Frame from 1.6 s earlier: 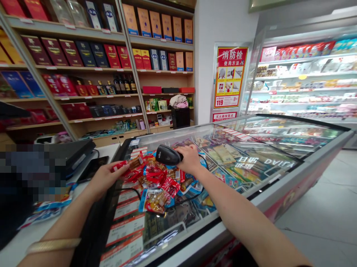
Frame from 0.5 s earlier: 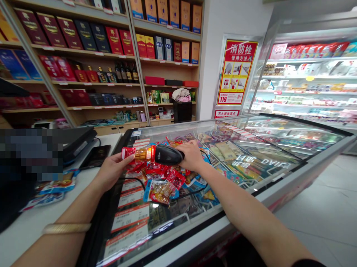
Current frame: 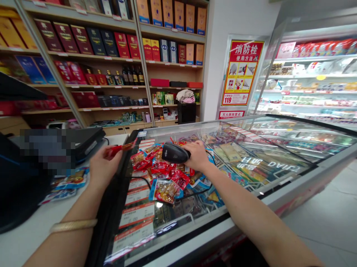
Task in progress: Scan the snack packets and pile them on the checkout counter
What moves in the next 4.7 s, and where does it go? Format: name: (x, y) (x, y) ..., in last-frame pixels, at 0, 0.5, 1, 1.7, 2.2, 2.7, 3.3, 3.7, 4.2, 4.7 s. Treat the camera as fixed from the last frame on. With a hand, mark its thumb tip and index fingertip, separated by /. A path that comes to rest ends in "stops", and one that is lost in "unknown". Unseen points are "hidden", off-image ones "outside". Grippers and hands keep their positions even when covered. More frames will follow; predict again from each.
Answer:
red snack packet: (122, 148) (62, 169) (67, 176) (67, 176) (67, 176) (67, 176) hidden hidden hidden hidden
red snack packet: hidden (141, 159) (140, 160) (133, 147) (139, 148) (114, 146) (27, 192) stops
red snack packet: hidden hidden hidden hidden hidden hidden (155, 166) (155, 167) (154, 155) (145, 150)
left hand: (123, 151)/(117, 150) (101, 162)/(86, 166) (137, 171)/(140, 166) (125, 151)/(117, 153) (129, 151)/(121, 154) (113, 151)/(104, 153) (92, 159)/(86, 156) (159, 170)/(159, 152) (152, 161)/(155, 156) (136, 151)/(141, 151)

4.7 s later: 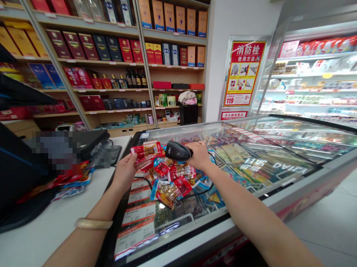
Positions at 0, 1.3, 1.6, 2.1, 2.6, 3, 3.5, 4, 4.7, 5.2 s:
red snack packet: (147, 151) (74, 156) (67, 167) (57, 184) (64, 180) (64, 180) (64, 180) (64, 180) hidden hidden
red snack packet: hidden hidden hidden hidden (149, 165) (150, 161) (143, 152) (123, 154) (87, 157) (65, 177)
left hand: (139, 152)/(143, 152) (74, 159)/(79, 158) (69, 162)/(52, 159) (91, 163)/(82, 159) (138, 155)/(139, 147) (149, 157)/(154, 154) (131, 149)/(135, 150) unknown

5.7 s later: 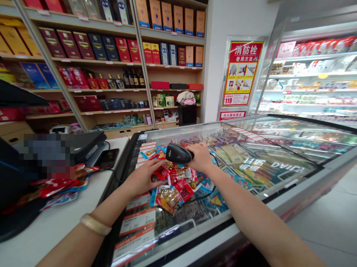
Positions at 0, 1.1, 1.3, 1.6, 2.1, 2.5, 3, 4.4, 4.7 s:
black barcode scanner: (179, 154) (177, 157) (177, 157) (178, 156) (180, 154) (182, 151) (182, 151) (172, 173) (172, 174)
red snack packet: (162, 172) (145, 156) (145, 156) (136, 151) (95, 167) (100, 174) stops
blue-edged snack packet: hidden hidden hidden (159, 176) (159, 176) (159, 176) (159, 173) (139, 179) (140, 179)
left hand: (163, 181)/(167, 163) (139, 152)/(138, 159) (139, 152)/(139, 159) (130, 149)/(133, 153) (97, 166)/(93, 169) (128, 158)/(128, 149) (153, 167)/(155, 167) (147, 161)/(144, 164) (148, 161)/(145, 164)
right hand: (184, 160)/(182, 153) (182, 163)/(181, 157) (181, 163)/(181, 157) (183, 162)/(181, 156) (185, 160)/(183, 154) (185, 157)/(185, 150) (183, 157)/(184, 150) (180, 176)/(176, 170) (180, 176)/(175, 171)

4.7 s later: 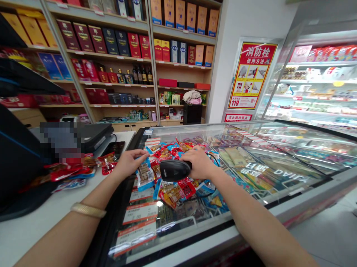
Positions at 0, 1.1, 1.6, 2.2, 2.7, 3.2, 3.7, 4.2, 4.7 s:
black barcode scanner: (175, 171) (180, 159) (187, 149) (188, 148) (188, 147) (189, 146) (187, 148) (178, 160) (175, 164)
blue-edged snack packet: (144, 172) (128, 150) (114, 153) (97, 157) stops
blue-edged snack packet: (169, 193) (169, 193) (169, 193) (167, 192) (156, 165) (138, 147) (123, 151) (136, 157) (140, 159)
left hand: (153, 155)/(149, 158) (112, 144)/(115, 142) (95, 149)/(86, 145) (164, 180)/(156, 184) (153, 156)/(149, 162) (135, 153)/(136, 143) (132, 156)/(141, 147) (131, 146)/(151, 151) (132, 147)/(153, 154)
right hand: (183, 173)/(179, 167) (185, 165)/(183, 157) (191, 156)/(190, 149) (191, 156)/(191, 149) (190, 155)/(191, 148) (193, 154)/(193, 147) (191, 155)/(191, 148) (183, 166)/(181, 158) (180, 170)/(179, 162)

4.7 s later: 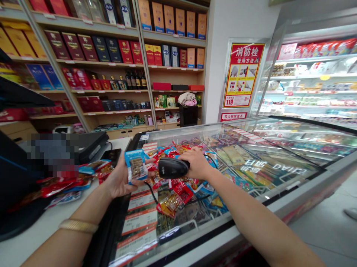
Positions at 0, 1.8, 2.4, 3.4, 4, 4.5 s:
black barcode scanner: (173, 168) (185, 149) (187, 148) (179, 157) (178, 160) (178, 161)
blue-edged snack packet: (137, 165) (44, 186) stops
red snack packet: (183, 175) (183, 175) (182, 176) (143, 158) (147, 161) (147, 161)
left hand: (128, 154)/(150, 160) (127, 152)/(116, 140) (172, 176)/(171, 178) (131, 151)/(129, 154) (135, 153)/(134, 156) (136, 153)/(134, 157)
right hand: (178, 174)/(177, 165) (187, 157)/(188, 149) (187, 156)/(189, 148) (184, 162)/(182, 156) (182, 167)/(182, 159) (181, 168)/(182, 160)

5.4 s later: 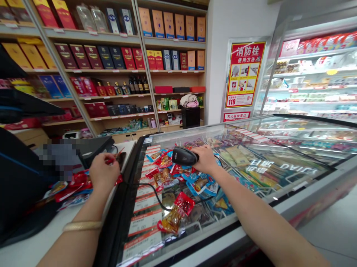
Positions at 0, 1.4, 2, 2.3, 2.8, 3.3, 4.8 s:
red snack packet: (114, 158) (103, 170) stops
red snack packet: (161, 177) (139, 167) (145, 154) (146, 154) (147, 155) (146, 154) (111, 165)
left hand: (117, 160)/(114, 160) (130, 160)/(128, 160) (135, 158)/(129, 159) (136, 159)/(130, 160) (136, 160)/(131, 161) (137, 158)/(130, 162) (167, 192)/(170, 172)

